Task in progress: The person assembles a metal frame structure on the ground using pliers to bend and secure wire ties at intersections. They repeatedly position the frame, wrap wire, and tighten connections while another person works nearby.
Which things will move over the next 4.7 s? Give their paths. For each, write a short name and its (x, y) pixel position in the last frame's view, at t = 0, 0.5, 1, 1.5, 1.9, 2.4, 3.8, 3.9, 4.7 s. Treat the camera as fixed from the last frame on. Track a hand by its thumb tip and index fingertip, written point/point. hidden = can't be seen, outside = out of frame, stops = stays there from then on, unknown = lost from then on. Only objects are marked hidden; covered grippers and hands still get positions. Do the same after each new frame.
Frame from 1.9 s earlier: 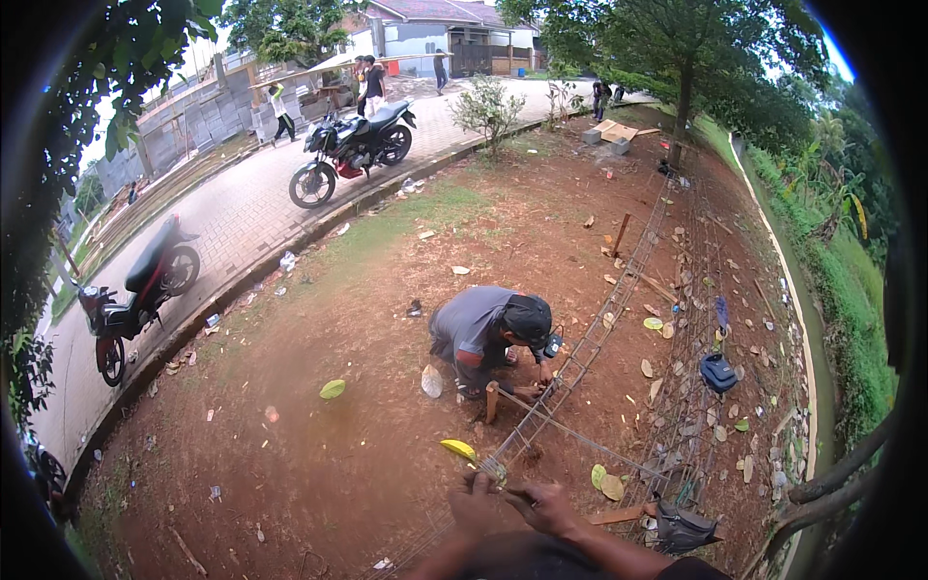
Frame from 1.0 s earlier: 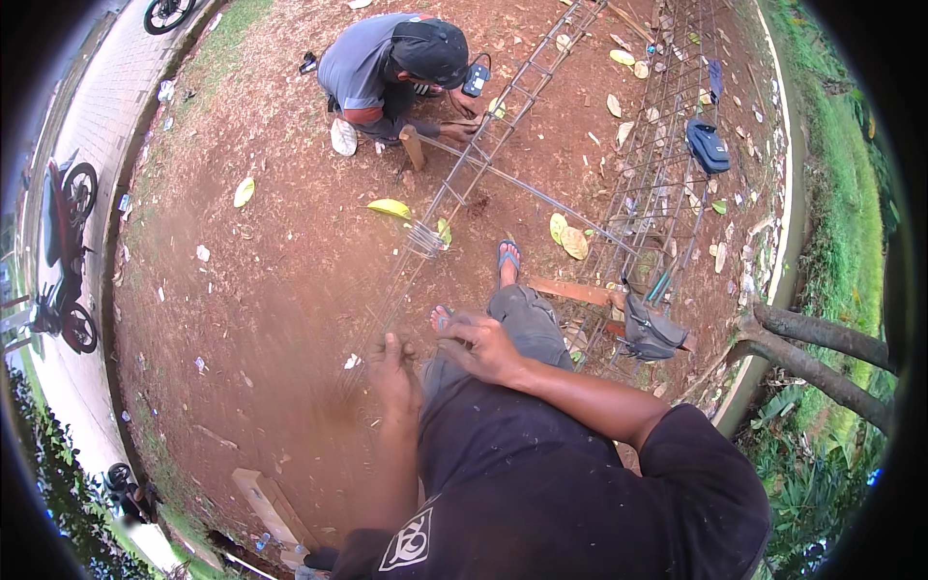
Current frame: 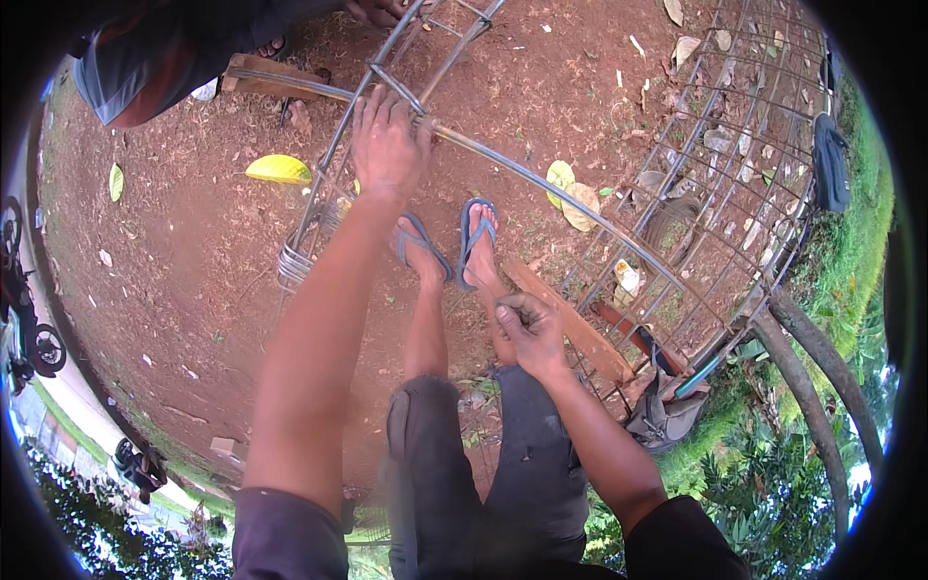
short piece of tie wire: (506, 303) (544, 284) (565, 252) (527, 155) (439, 120) (435, 105) (440, 97) (443, 91) (430, 83)
left hand: (425, 123)/(406, 99) (418, 110)/(394, 111) (436, 100)/(398, 105) (418, 99)/(398, 104) (425, 94)/(382, 85) (422, 98)/(402, 72) (430, 96)/(425, 83) stops
right hand: (499, 310)/(496, 308) (525, 294)/(520, 293) (553, 272)/(549, 269) (528, 156)/(528, 158) (439, 128)/(437, 127) (411, 113)/(412, 108) (447, 115)/(447, 97) (450, 113)/(452, 91) (442, 92)/(454, 95)

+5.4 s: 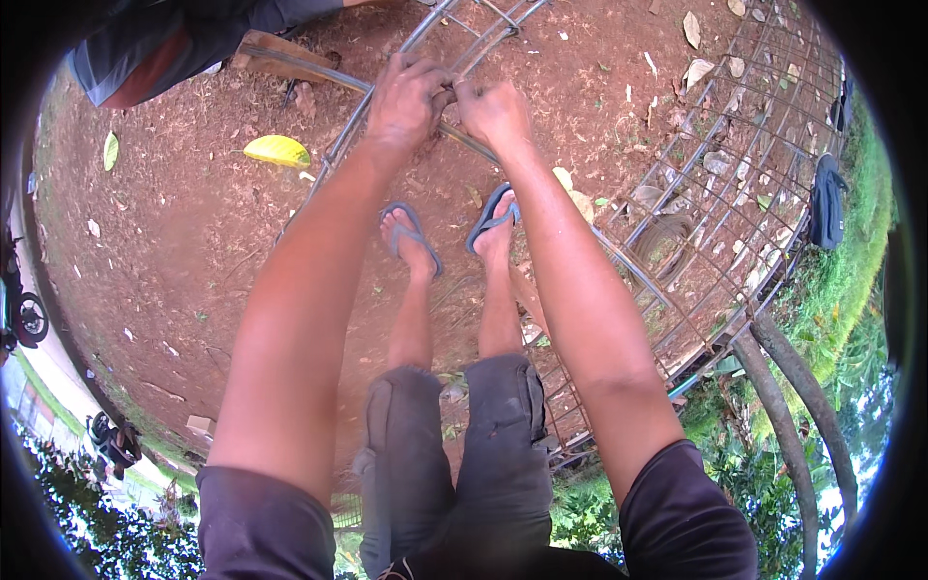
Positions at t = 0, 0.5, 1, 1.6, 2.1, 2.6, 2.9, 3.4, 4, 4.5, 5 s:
green-handled pliers: (682, 389) (682, 389) (694, 376) (708, 360) (565, 174) (514, 133) (519, 146) (529, 126) (533, 59) (531, 139) (532, 124)
short piece of tie wire: (451, 90) (469, 100) (461, 96) (451, 91) stops
left hand: (442, 96)/(449, 78) (447, 94)/(461, 78) (418, 104)/(426, 82) (473, 184)/(461, 185) (514, 169)/(493, 183) (505, 133)/(517, 168) (516, 112)/(535, 131) (537, 109)/(538, 117) (480, 231)/(478, 229) (443, 262)/(451, 264) (529, 95)/(541, 104)
right hand: (459, 85)/(474, 109) (469, 99)/(462, 94) (684, 347)/(695, 350) (707, 346)/(713, 340) (555, 192)/(562, 191) (531, 155)/(535, 153) (525, 150)/(530, 148) (587, 192)/(579, 127) (586, 50)/(550, 25) (567, 162)/(558, 183) (586, 168)/(591, 125)

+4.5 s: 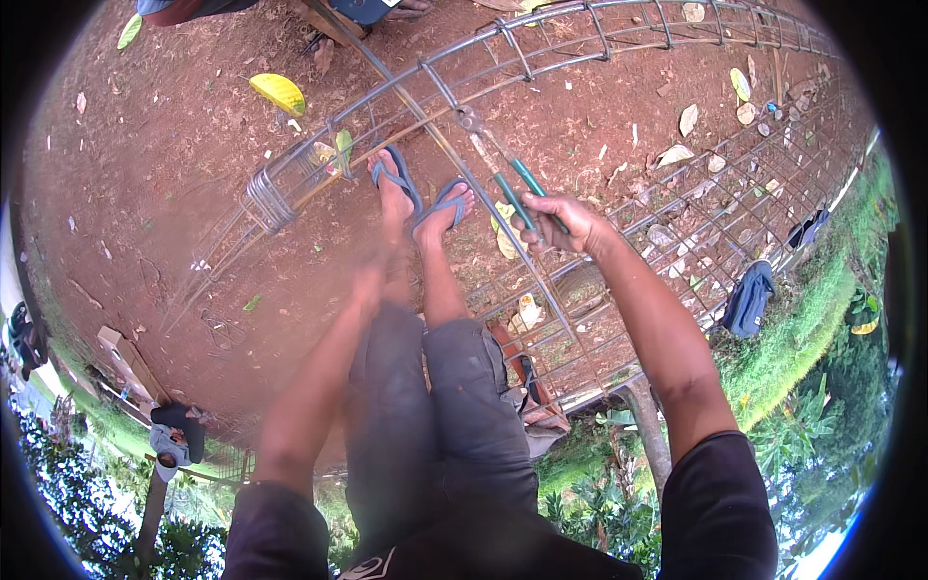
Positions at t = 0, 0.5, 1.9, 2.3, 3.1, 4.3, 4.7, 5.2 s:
green-handled pliers: (503, 168) (509, 157) (493, 163) (497, 166) (487, 192) (591, 399) (580, 379) (545, 428)
left hand: (394, 239)/(399, 244) (517, 130)/(523, 141) (525, 138)/(523, 157) (512, 128)/(515, 144) (492, 132)/(483, 149) (363, 289)/(351, 272) (182, 333)/(173, 311) (221, 401)/(202, 355)
right hand: (524, 194)/(511, 208) (537, 203)/(556, 171) (529, 217)/(536, 198) (521, 207)/(505, 221) (467, 218)/(462, 225) (561, 399)/(567, 400) (548, 375)/(554, 380) (504, 395)/(503, 389)

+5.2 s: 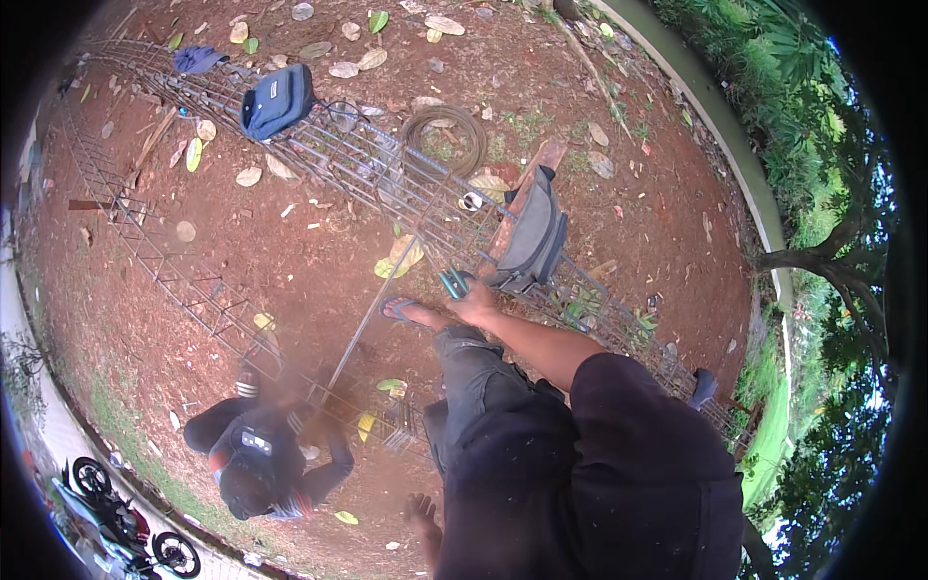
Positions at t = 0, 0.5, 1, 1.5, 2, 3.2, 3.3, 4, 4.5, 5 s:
green-handled pliers: (451, 278) (562, 383) (595, 343) (564, 287) (554, 300) (458, 269) (446, 250) hidden hidden hidden
left hand: (409, 498)/(410, 495) (459, 514)/(458, 509) (461, 506)/(451, 498) (537, 516)/(532, 511) (538, 496)/(532, 492) (364, 472)/(362, 464) (351, 465)/(351, 458) (168, 248)/(177, 250) (109, 179)/(115, 177) (119, 178)/(128, 174)
right hand: (453, 303)/(462, 290) (573, 399)/(580, 387) (601, 362)/(603, 352) (575, 304)/(577, 298) (562, 317)/(562, 310) (456, 304)/(461, 297) (445, 277)/(451, 275) (223, 156)/(228, 156) (171, 140)/(173, 141) (183, 150)/(189, 145)

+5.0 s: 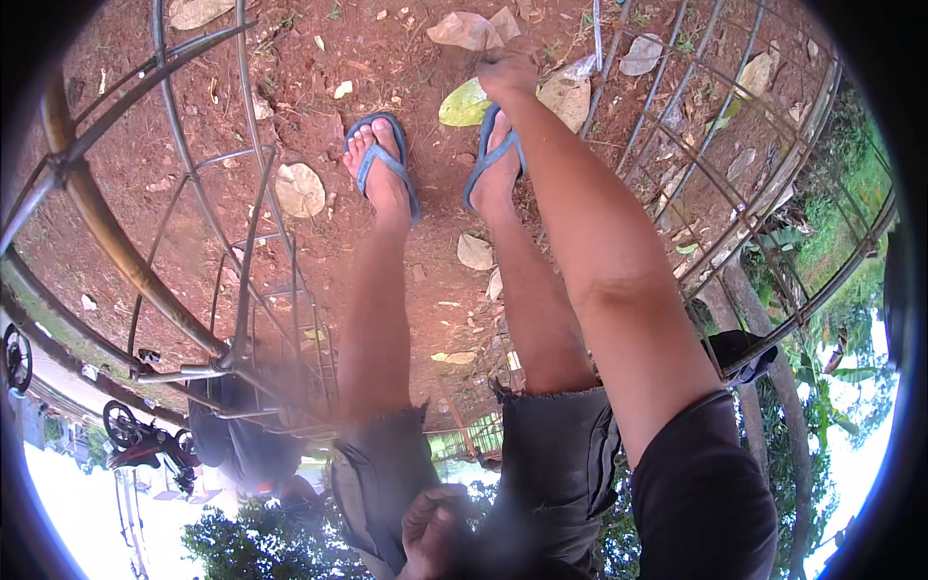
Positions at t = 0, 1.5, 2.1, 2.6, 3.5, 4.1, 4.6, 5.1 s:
bundle of tie wires: (490, 58) (389, 538) (429, 561) (406, 552) (411, 544) (388, 547) (389, 550) (399, 546)
left hand: (444, 512)/(461, 493) (461, 569)/(455, 565) (433, 560)/(429, 556) (410, 551)/(408, 549) (416, 547)/(411, 542) (390, 545)/(384, 544) (391, 552)/(381, 546) (403, 546)/(395, 542)
right hand: (474, 58)/(492, 63) (393, 534)/(360, 524) (433, 563)/(433, 558) (409, 553)/(407, 550) (413, 545)/(411, 542) (392, 551)/(386, 548) (394, 550)/(390, 552) (406, 547)/(405, 546)

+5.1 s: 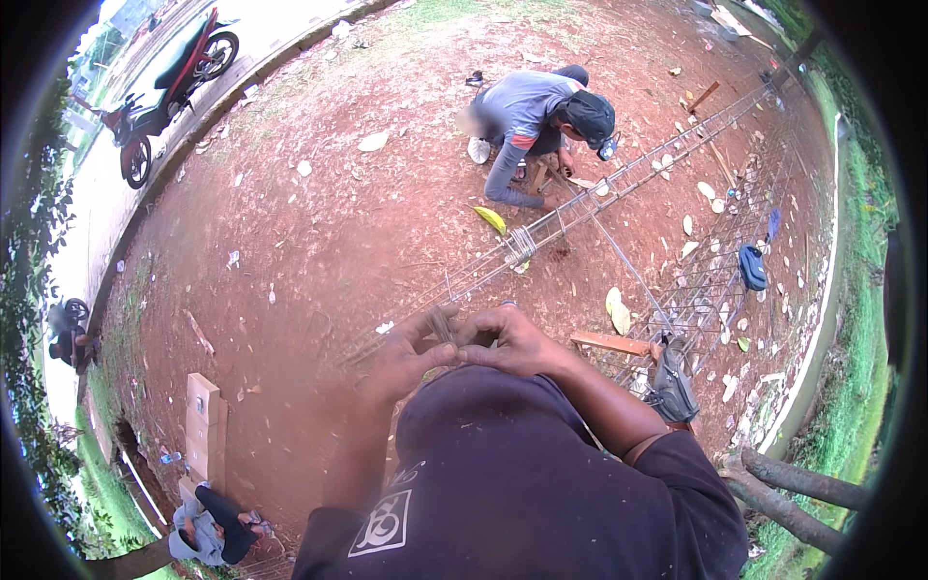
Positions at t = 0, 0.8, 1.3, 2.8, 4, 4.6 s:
bundle of tie wires: (445, 328) (477, 306) (429, 310) (417, 320) hidden hidden
thin strand of tie wire: hidden hidden (473, 305) hidden (441, 284) (433, 314)
left hand: (452, 346)/(451, 308) (451, 286)/(481, 279) (434, 317)/(445, 305) (425, 322)/(432, 309) (425, 327)/(430, 331) (431, 332)/(429, 333)
right hand: (462, 356)/(462, 350) (494, 342)/(493, 337) (479, 312)/(482, 308) (450, 314)/(446, 305) (446, 281)/(447, 269) (448, 293)/(436, 299)

